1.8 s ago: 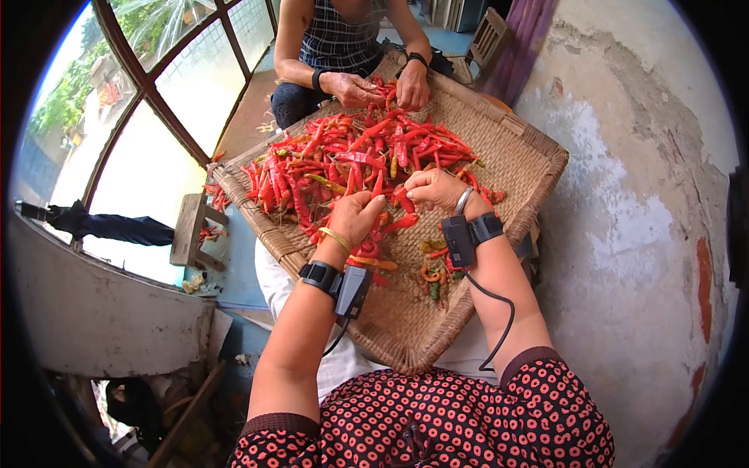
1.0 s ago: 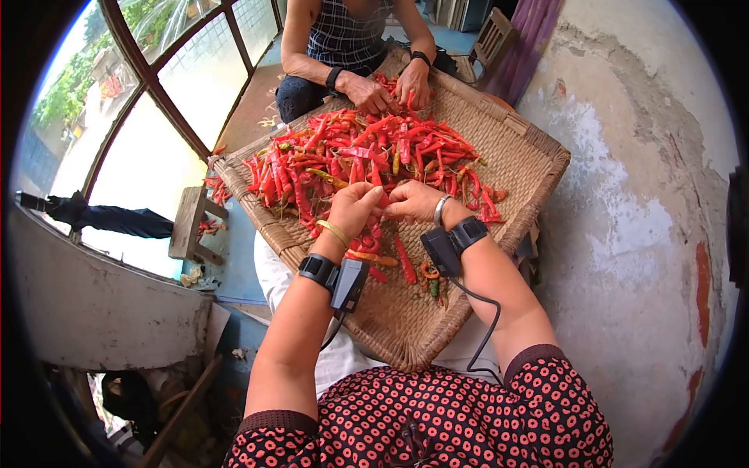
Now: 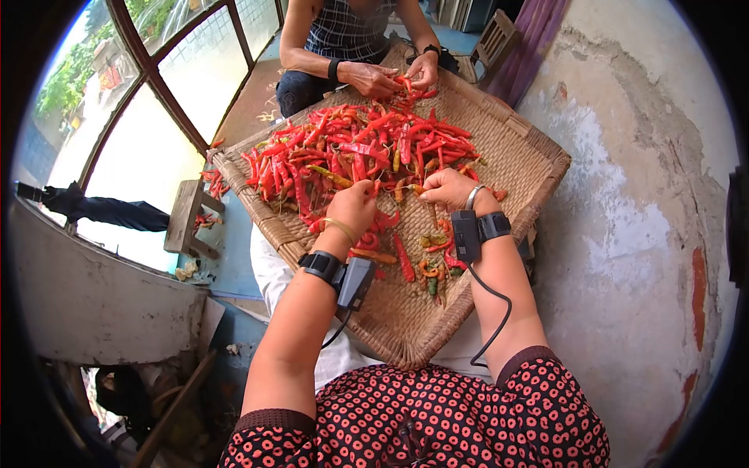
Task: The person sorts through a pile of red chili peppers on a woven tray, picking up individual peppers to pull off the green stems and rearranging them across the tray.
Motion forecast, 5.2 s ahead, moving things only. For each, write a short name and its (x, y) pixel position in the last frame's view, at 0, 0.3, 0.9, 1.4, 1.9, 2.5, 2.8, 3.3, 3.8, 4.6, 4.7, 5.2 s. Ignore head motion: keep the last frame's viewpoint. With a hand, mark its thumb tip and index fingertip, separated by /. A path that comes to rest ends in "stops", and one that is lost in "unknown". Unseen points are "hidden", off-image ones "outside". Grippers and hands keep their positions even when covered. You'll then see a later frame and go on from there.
slender red chili pepper: (404, 259) (404, 259) (404, 259) (404, 259) (414, 212) (402, 182) (421, 158) hidden hidden hidden hidden hidden
thin red chili pepper: (376, 187) (383, 185) (422, 147) hidden hidden hidden hidden hidden hidden hidden hidden hidden
curved orange-red chili pepper: hidden hidden hidden hidden hidden (402, 208) (392, 236) (389, 213) (403, 243) stops
plump red chili pepper: hidden hidden hidden hidden hidden hidden hidden hidden hidden (398, 190) (423, 168) (420, 150)
left hand: (372, 199)/(368, 185) (380, 196)/(377, 189) (366, 185)/(362, 182) (355, 207)/(345, 177) (356, 198)/(353, 189) (395, 200)/(389, 201) (406, 220)/(395, 227) (390, 195)/(383, 195) (367, 221)/(367, 210) (362, 186)/(356, 177) (358, 183)/(351, 172) (368, 219)/(364, 212)
right hand: (422, 199)/(423, 199) (412, 169)/(415, 181) (447, 137)/(439, 139) (391, 244)/(403, 230) (409, 189)/(413, 195) (403, 183)/(409, 192) (427, 156)/(425, 164) (393, 225)/(397, 220) (405, 218)/(413, 211) (407, 202)/(410, 200) (422, 161)/(419, 166) (428, 152)/(422, 154)

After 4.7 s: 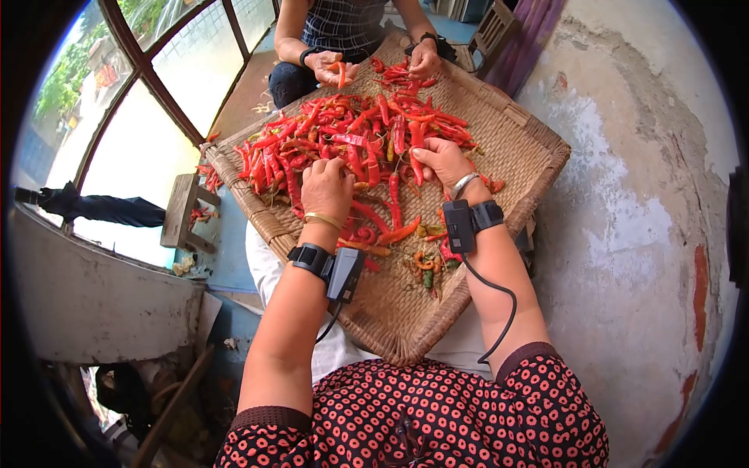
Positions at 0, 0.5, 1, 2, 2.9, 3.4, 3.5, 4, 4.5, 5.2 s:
plump red chili pepper: (417, 158) (414, 139) hidden hidden hidden hidden hidden hidden hidden hidden
left hand: (350, 174)/(342, 163) (361, 210)/(358, 204) (376, 217)/(376, 210) (371, 233)/(375, 225) (348, 202)/(339, 194) (359, 224)/(356, 218) (357, 225)/(355, 218) (359, 228)/(354, 220) (365, 208)/(361, 201) (365, 204)/(363, 194)
right hand: (415, 150)/(413, 156) (422, 141)/(416, 143) (399, 198)/(408, 195) (400, 239)/(400, 222) (408, 151)/(407, 158) (395, 233)/(391, 215) (392, 246)/(391, 225) (400, 220)/(408, 213) (372, 184)/(371, 176) (404, 203)/(406, 201)

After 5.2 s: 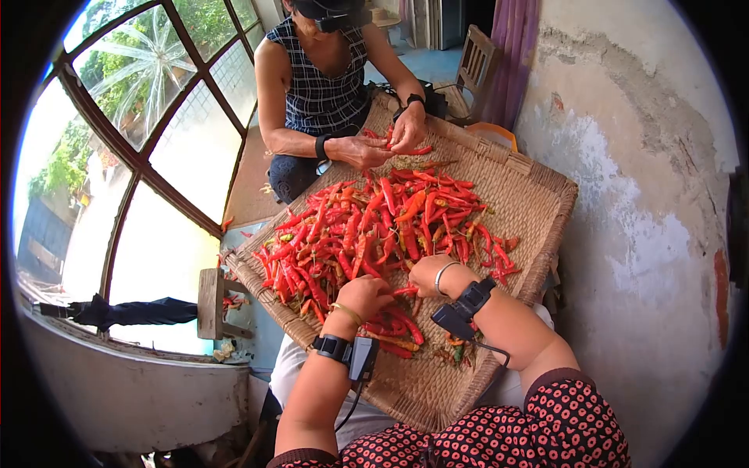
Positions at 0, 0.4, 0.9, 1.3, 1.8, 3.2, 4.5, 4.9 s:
large red chili pepper: hidden hidden hidden hidden hidden hidden (389, 237) (393, 254)
left hand: (390, 299)/(385, 289) (387, 283)/(384, 270) (376, 275)/(364, 251) (406, 299)/(404, 294) (374, 266)/(368, 257) (400, 288)/(390, 286) (381, 261)/(372, 252) (369, 265)/(351, 245)
right hand: (426, 290)/(427, 286) (425, 213)/(422, 207) (414, 252)/(413, 242) (422, 259)/(426, 255) (389, 267)/(398, 257) (418, 274)/(421, 274) (414, 252)/(413, 247) (422, 256)/(419, 255)

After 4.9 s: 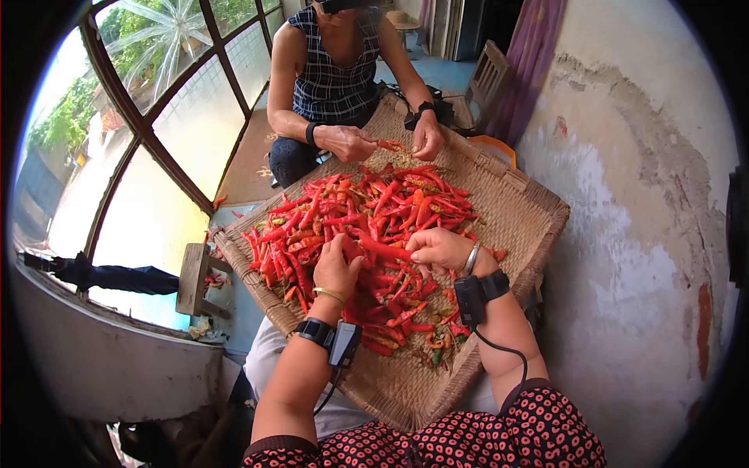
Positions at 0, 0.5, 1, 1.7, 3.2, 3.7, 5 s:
small yellowish chili pepper: hidden hidden hidden hidden (412, 253) (433, 231) hidden
left hand: (358, 258)/(343, 236) (374, 262)/(374, 256) (364, 251)/(364, 236) (369, 261)/(365, 249) (379, 286)/(381, 278) (379, 286)/(380, 280) (377, 272)/(378, 266)
right hand: (412, 254)/(409, 254) (387, 263)/(387, 246) (391, 264)/(397, 258) (411, 266)/(420, 264) (418, 254)/(417, 252) (442, 222)/(437, 209) (424, 242)/(425, 233)

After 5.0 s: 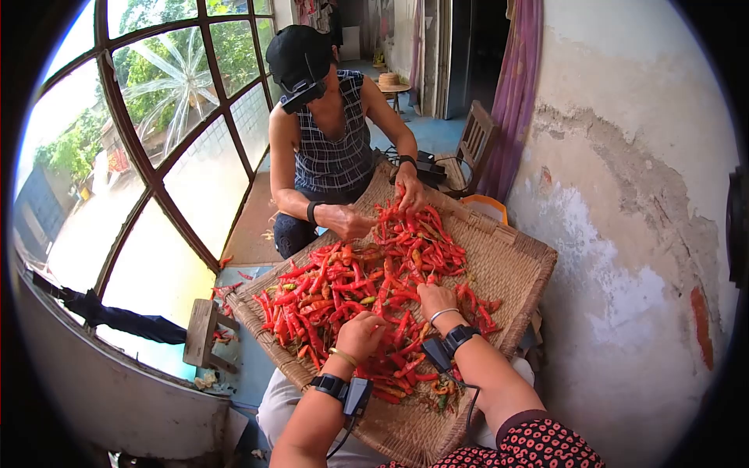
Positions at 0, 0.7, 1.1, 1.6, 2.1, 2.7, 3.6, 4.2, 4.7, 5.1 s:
left hand: (382, 329)/(383, 324) (378, 324)/(376, 322) (376, 325)/(373, 317) (387, 340)/(390, 335) (375, 318)/(375, 313) (367, 336)/(364, 327) (380, 321)/(377, 319) (372, 313)/(370, 311) (382, 320)/(380, 317) (384, 322)/(383, 319)
right hand: (424, 300)/(425, 293) (438, 259)/(441, 241) (406, 305)/(400, 286) (426, 286)/(420, 275) (403, 304)/(399, 286) (422, 303)/(422, 298) (411, 318)/(420, 312) (384, 324)/(389, 327) (402, 316)/(401, 321) (391, 330)/(394, 333)

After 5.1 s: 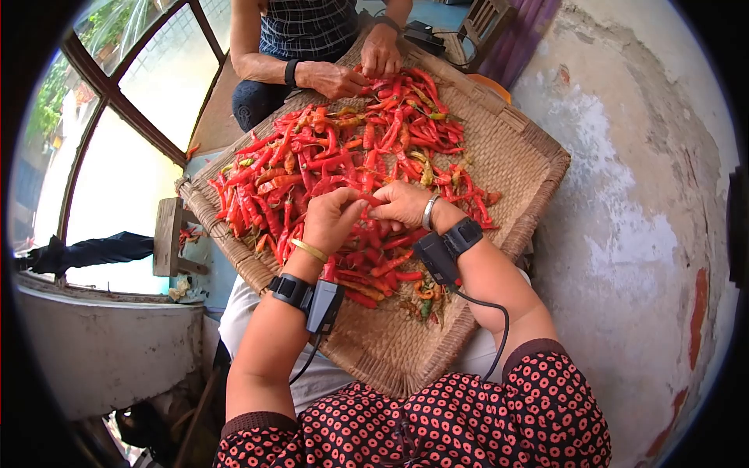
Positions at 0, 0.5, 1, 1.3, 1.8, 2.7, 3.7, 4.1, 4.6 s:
left hand: (361, 204)/(360, 200) (379, 247)/(380, 227) (385, 251)/(385, 243) (382, 238)/(382, 235) (377, 233)/(377, 227) (377, 228)/(378, 224) (367, 214)/(366, 209) (337, 219)/(335, 195) (364, 225)/(359, 215)
right hand: (369, 215)/(373, 219) (423, 185)/(427, 167) (432, 147)/(437, 141) (429, 186)/(437, 175) (453, 171)/(453, 169) (434, 186)/(442, 182) (428, 157)/(435, 161) (403, 227)/(413, 219) (425, 181)/(432, 182)

